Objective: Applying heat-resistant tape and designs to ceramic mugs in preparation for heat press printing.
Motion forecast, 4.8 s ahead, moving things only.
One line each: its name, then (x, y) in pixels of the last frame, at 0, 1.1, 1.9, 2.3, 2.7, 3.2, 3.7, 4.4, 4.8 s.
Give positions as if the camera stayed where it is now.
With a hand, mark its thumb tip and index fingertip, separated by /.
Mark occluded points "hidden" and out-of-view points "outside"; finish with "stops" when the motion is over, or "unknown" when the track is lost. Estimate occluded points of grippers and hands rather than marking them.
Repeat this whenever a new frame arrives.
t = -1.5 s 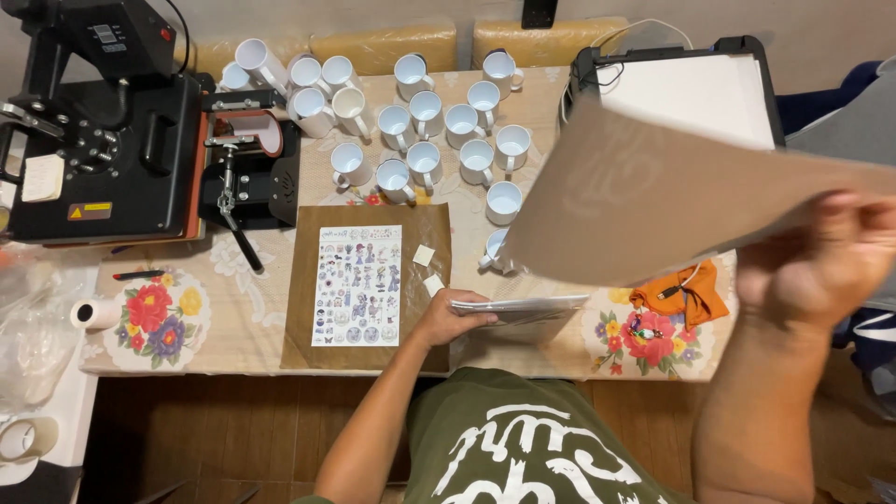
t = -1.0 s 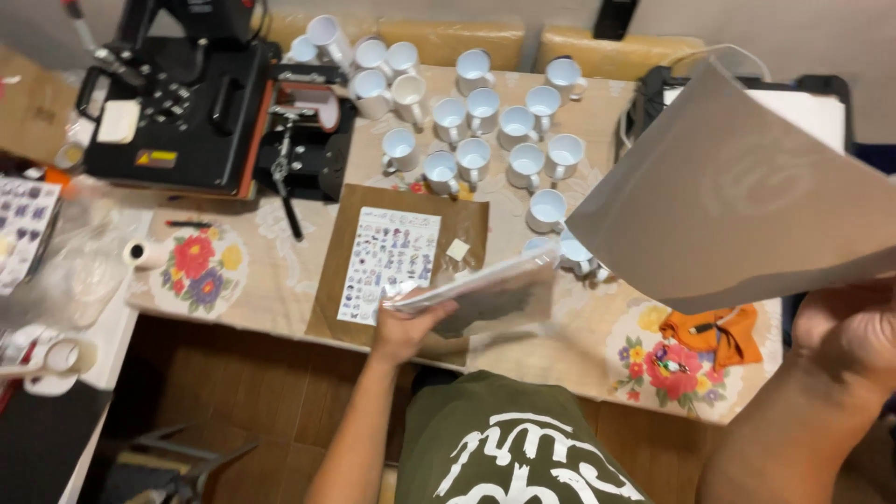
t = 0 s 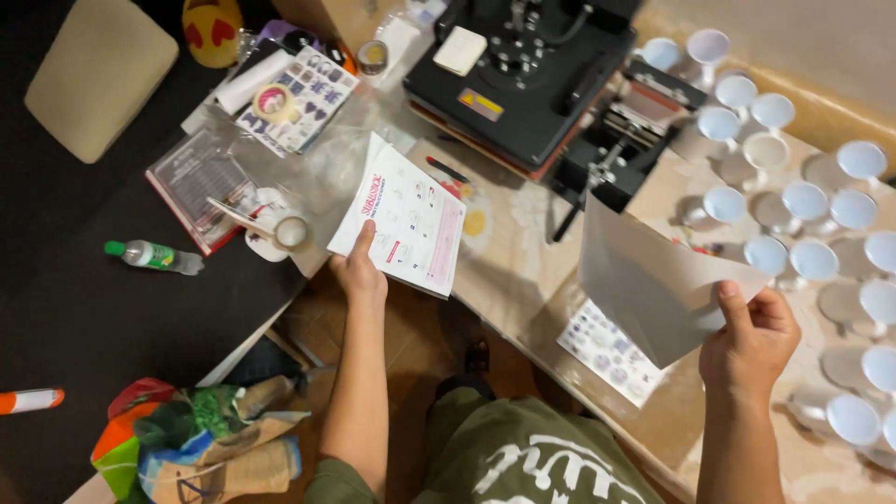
white paper sheet: (655, 284) (648, 324) (561, 276) (562, 277) (555, 282) (563, 292) (598, 284) (519, 224) (523, 221)
paper pack with pink label: (402, 218) (367, 211) (182, 306) (241, 307) (241, 307) (235, 300) (237, 297) hidden hidden
left hand: (371, 222)/(364, 217) (357, 199)/(354, 194) (143, 318)/(144, 323) (215, 352)/(235, 359) (270, 316)/(295, 318) (268, 305)/(283, 299) (294, 293)/(300, 300) (440, 167)/(464, 160) (473, 209)/(464, 217)
right hand: (730, 286)/(738, 284) (718, 338)/(719, 371) (614, 258)/(622, 259) (611, 260)/(620, 259) (605, 262)/(612, 261) (612, 278)/(617, 294) (653, 272)/(658, 274) (595, 247)/(596, 247) (596, 234)/(590, 236)

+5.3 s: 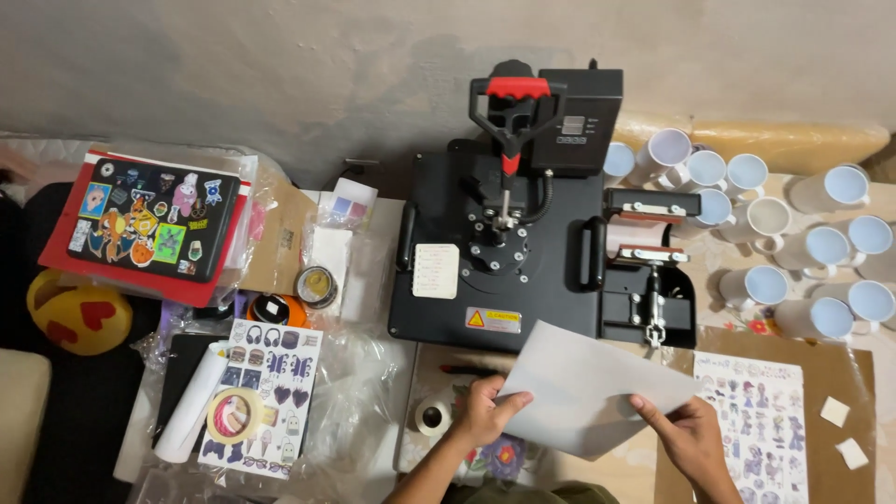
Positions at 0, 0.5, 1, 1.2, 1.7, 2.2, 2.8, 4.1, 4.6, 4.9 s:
white paper sheet: (588, 391) (668, 431) (810, 483) (813, 484) (885, 479) outside outside (745, 449) (730, 437) (721, 433)
left hand: (527, 396)/(523, 400) (598, 430)/(597, 415) (719, 487)/(714, 450) (726, 463)/(724, 433) (776, 406)/(775, 377) outside outside (750, 430)/(743, 413) (674, 435)/(636, 418) (669, 425)/(633, 415)
right hand: (636, 400)/(637, 406) (718, 448)/(731, 467) outside outside outside outside outside (784, 493)/(767, 464) (767, 478)/(765, 450) (757, 464)/(762, 443)

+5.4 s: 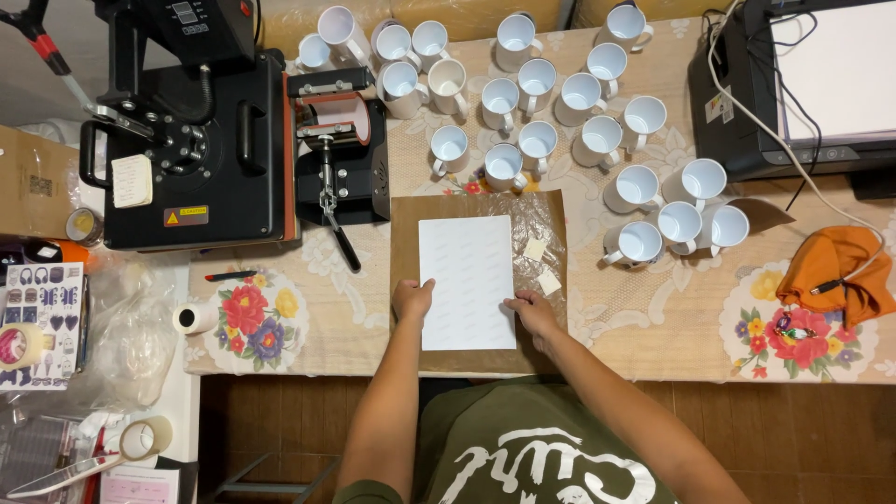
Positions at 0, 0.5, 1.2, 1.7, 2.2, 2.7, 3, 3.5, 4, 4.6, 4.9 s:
white tape roll with black core: (193, 318) (193, 318) (193, 318) (193, 318) (203, 313) (282, 315) (332, 344) (452, 320) (611, 339) (696, 357) (829, 363)
left hand: (433, 280)/(417, 284) (430, 281)/(419, 285) (425, 296)/(410, 286) (332, 354)/(318, 353) (233, 326)/(214, 315) (304, 332)/(298, 321) (348, 365)/(348, 349) (461, 342)/(451, 326) (591, 361)/(595, 307) (657, 375)/(668, 309) (771, 384)/(768, 307)
right hand: (505, 299)/(518, 294) (504, 298)/(515, 294) (514, 314)/(529, 296) (467, 311)/(474, 289) (364, 332)/(361, 325) (325, 353)/(334, 304) (347, 370)/(355, 319) (457, 344)/(474, 300) (620, 331)/(599, 303) (639, 368)/(714, 335) (730, 374)/(823, 347)

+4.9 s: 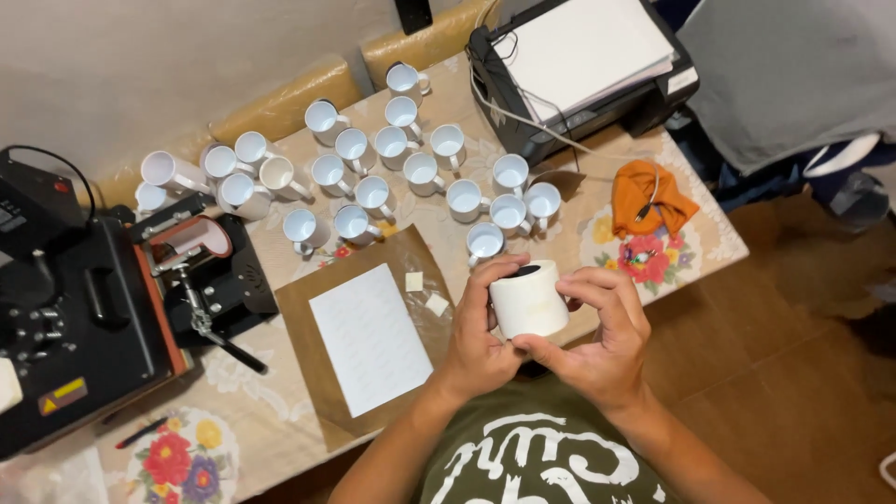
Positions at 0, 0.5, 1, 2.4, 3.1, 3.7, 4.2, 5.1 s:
white tape roll with black core: (528, 298) (662, 236) (690, 224) (691, 207) (689, 221) (674, 230) (660, 230) (643, 219)
left hand: (547, 325)/(518, 268) (641, 267)/(616, 224) (658, 259)/(640, 224) (652, 229)/(643, 207) (640, 237)/(656, 216) (634, 246)/(641, 222) (620, 248)/(628, 224) (603, 237)/(607, 214)
right hand: (517, 331)/(564, 281) (634, 281)/(664, 248) (658, 273)/(685, 240) (661, 252)/(683, 232) (677, 237)/(685, 239) (665, 246)/(675, 247) (656, 248)/(667, 248) (644, 231)/(646, 228)

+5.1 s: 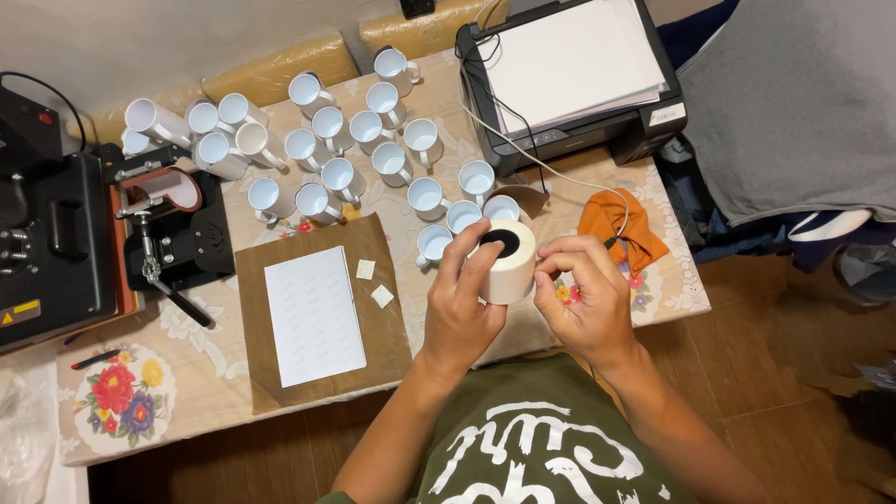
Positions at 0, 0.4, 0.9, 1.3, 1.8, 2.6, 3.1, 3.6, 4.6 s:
white tape roll with black core: (507, 260) (509, 259) (505, 256) (504, 254) (516, 249) (518, 253) (520, 259) (519, 264) (451, 304)
left hand: (503, 266)/(501, 244) (502, 265)/(503, 245) (508, 261)/(493, 237) (517, 257)/(497, 231) (531, 275)/(510, 230) (524, 242)/(507, 252) (522, 245)/(509, 256) (522, 248)/(512, 256) (468, 312)/(453, 309)
right hand: (538, 270)/(540, 267) (545, 273)/(551, 276) (531, 285)/(547, 274) (526, 289)/(549, 265) (545, 262)/(564, 246) (541, 259)/(556, 251) (537, 267)/(546, 272) (539, 281)/(550, 291) (516, 318)/(519, 301)

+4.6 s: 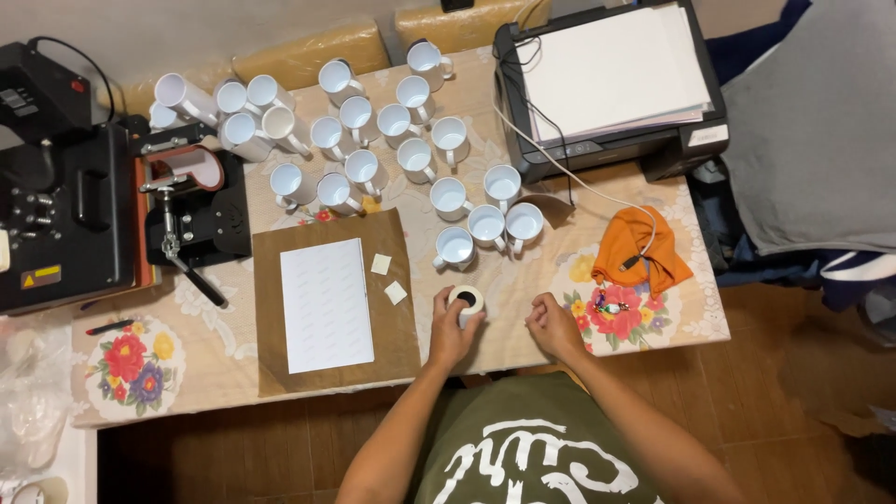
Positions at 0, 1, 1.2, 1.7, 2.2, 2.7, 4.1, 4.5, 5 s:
white tape roll with black core: (466, 304) (271, 315) (273, 316) (263, 314) (263, 314) hidden hidden hidden hidden
black power cord: (85, 56) (85, 56) (85, 56) (85, 56) (85, 56) (80, 48) (40, 54) outside outside
left hand: (483, 313)/(468, 309) (298, 323)/(280, 323) (302, 326)/(279, 322) (69, 306)/(53, 310) outside outside (58, 88)/(24, 84) outside outside
right hand: (529, 324)/(534, 306) (406, 325)/(411, 305) (406, 324)/(411, 302) (321, 274)/(329, 265) (119, 36)/(137, 59) outside/(62, 35) (32, 57)/(24, 53) (40, 47)/(20, 44) (30, 40)/(23, 35)

